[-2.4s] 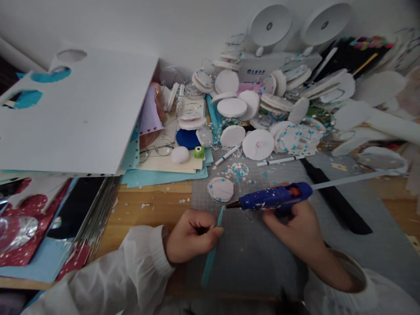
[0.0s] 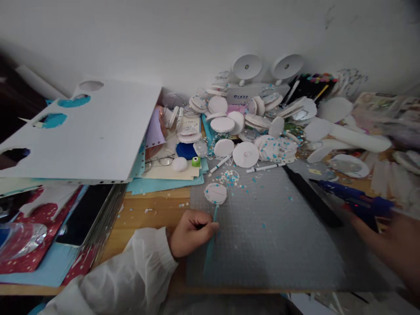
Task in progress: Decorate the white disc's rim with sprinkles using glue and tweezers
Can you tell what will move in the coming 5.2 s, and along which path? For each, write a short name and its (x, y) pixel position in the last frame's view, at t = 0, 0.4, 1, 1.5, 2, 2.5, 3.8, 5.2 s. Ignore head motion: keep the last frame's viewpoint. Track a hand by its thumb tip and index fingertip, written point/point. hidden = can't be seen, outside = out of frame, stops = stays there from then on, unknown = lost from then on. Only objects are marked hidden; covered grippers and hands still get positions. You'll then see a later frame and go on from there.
teal tweezers: (212, 238) (216, 239) (236, 250) (257, 214) (251, 206) (249, 212) (249, 215) (244, 189)
left hand: (222, 224)/(201, 238) (224, 225)/(217, 248) (237, 234)/(219, 255) (220, 231)/(219, 233) (217, 229)/(222, 212) (212, 218)/(218, 202) (210, 217)/(217, 201) (211, 219)/(220, 206)

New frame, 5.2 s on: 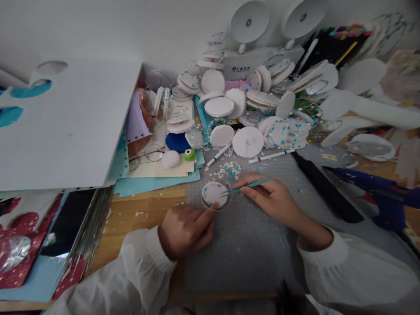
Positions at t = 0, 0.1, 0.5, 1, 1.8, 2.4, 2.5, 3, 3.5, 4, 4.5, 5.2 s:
teal tweezers: (247, 186) (247, 186) (247, 186) (250, 187) (273, 179) (269, 178) (268, 179) (247, 193) (253, 189) (241, 199) (250, 192) (274, 181)
white disc with sprinkled wire rim: (215, 194) (215, 194) (214, 194) (217, 194) (211, 197) (202, 199) (199, 203) (201, 200) (201, 197) (200, 197) (203, 195) (208, 192)
left hand: (209, 221)/(219, 206) (209, 222)/(218, 207) (210, 222)/(219, 207) (211, 224)/(218, 213) (212, 212)/(216, 207) (206, 211)/(210, 208) (205, 209)/(208, 208) (203, 208)/(209, 202) (203, 223)/(210, 214) (199, 218)/(204, 217) (206, 211)/(208, 214) (211, 211)/(219, 198)
right hand: (242, 189)/(237, 186) (242, 189)/(237, 186) (242, 188)/(237, 186) (248, 188)/(242, 186) (268, 181)/(261, 182) (257, 178)/(258, 176) (254, 181)/(256, 179) (235, 193)/(234, 194) (241, 189)/(243, 192) (232, 199)/(229, 200) (240, 192)/(241, 195) (260, 179)/(267, 180)

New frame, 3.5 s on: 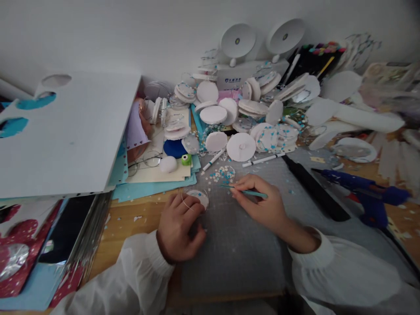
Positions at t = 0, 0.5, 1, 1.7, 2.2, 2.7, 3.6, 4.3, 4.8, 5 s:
teal tweezers: (245, 192) (235, 202) (242, 194) (263, 183) (246, 195) (248, 190) (243, 228) (247, 233) (250, 226) (250, 225)
white disc with sprinkled wire rim: (197, 200) (196, 200) (199, 198) (204, 195) stops
left hand: (200, 225)/(206, 216) (196, 221)/(201, 219) (202, 214)/(204, 216) (207, 213)/(213, 201) (188, 210)/(189, 219) (192, 212)/(192, 221) (209, 222)/(215, 221) (207, 216)/(214, 221) (211, 225)/(220, 231) (210, 227)/(218, 236)
right hand: (234, 192)/(236, 194) (227, 201)/(223, 203) (233, 194)/(234, 197) (251, 181)/(257, 182) (240, 196)/(239, 196) (239, 190)/(240, 191) (240, 234)/(242, 235) (243, 238)/(240, 239) (244, 229)/(247, 229) (244, 228)/(246, 227)

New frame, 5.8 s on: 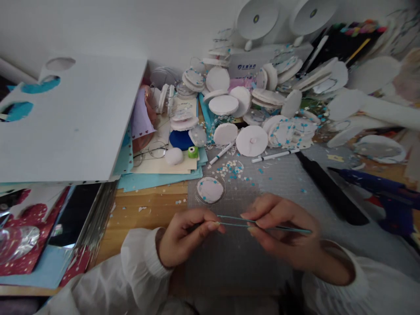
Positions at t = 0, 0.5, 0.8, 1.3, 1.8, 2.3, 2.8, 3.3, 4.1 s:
teal tweezers: (261, 225) (261, 217) (259, 216) (257, 213) (257, 211) (250, 209) (253, 212) (258, 208) (262, 209)
tiny pale sprinkle: (217, 223) (218, 224) (218, 224) (218, 223) (219, 223) (222, 223) (219, 222) (219, 218) (223, 217)
left hand: (216, 224)/(224, 233) (218, 224)/(224, 233) (218, 224)/(225, 231) (218, 225)/(226, 231) (218, 224)/(226, 228) (220, 226)/(228, 230) (219, 225)/(218, 229) (218, 220)/(220, 223) (218, 221)/(222, 224)
right hand: (253, 229)/(260, 229) (252, 220)/(262, 221) (251, 216)/(263, 218) (250, 215)/(261, 216) (250, 211)/(261, 212) (248, 206)/(256, 206) (247, 211)/(256, 212) (253, 210)/(262, 210) (256, 211)/(267, 212)

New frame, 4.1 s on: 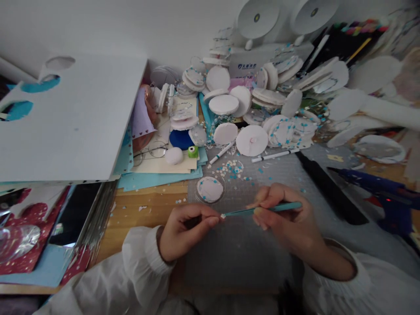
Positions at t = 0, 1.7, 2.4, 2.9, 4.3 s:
blue hot glue gun: (391, 192) outside (277, 199) (274, 200) (273, 200)
teal tweezers: (261, 209) (211, 254) (210, 247) stops
tiny pale sprinkle: (223, 216) (214, 212) (216, 214) stops
left hand: (218, 220)/(222, 224) (221, 230)/(215, 249) (225, 234)/(198, 243) (224, 232)/(199, 242) (222, 233)/(199, 243)
right hand: (256, 211)/(266, 212) (381, 206)/(418, 232) (263, 207)/(271, 216) (262, 207)/(269, 214) (263, 208)/(265, 209)

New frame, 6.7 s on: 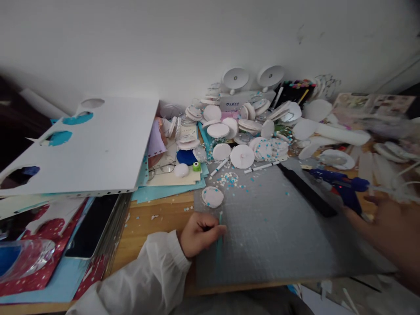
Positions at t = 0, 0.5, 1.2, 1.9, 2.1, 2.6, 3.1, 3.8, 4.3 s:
teal tweezers: (219, 243) (219, 243) (254, 229) (248, 216) (246, 216) (244, 218) (242, 222) (249, 201) (254, 191)
white disc with sprinkled wire rim: (212, 197) (212, 197) (212, 197) (212, 197) (213, 196) (213, 195) (213, 195) (214, 195) (222, 204)
tiny pale sprinkle: (221, 213) (217, 207) (219, 205) (220, 204) (219, 203) hidden hidden hidden hidden
left hand: (230, 225)/(213, 244) (225, 219)/(213, 242) (224, 237)/(212, 249) (216, 224)/(218, 207) (213, 223)/(215, 205) (212, 223)/(215, 205) (211, 222)/(215, 205) (208, 212)/(214, 198) (211, 205)/(217, 202)
right hand: (336, 203)/(370, 210) (230, 242)/(232, 242) (238, 219)/(247, 230) (236, 214)/(247, 216) (235, 214)/(245, 216) (231, 215)/(243, 218) (233, 218)/(242, 222) (241, 197)/(243, 196) (251, 185)/(247, 190)

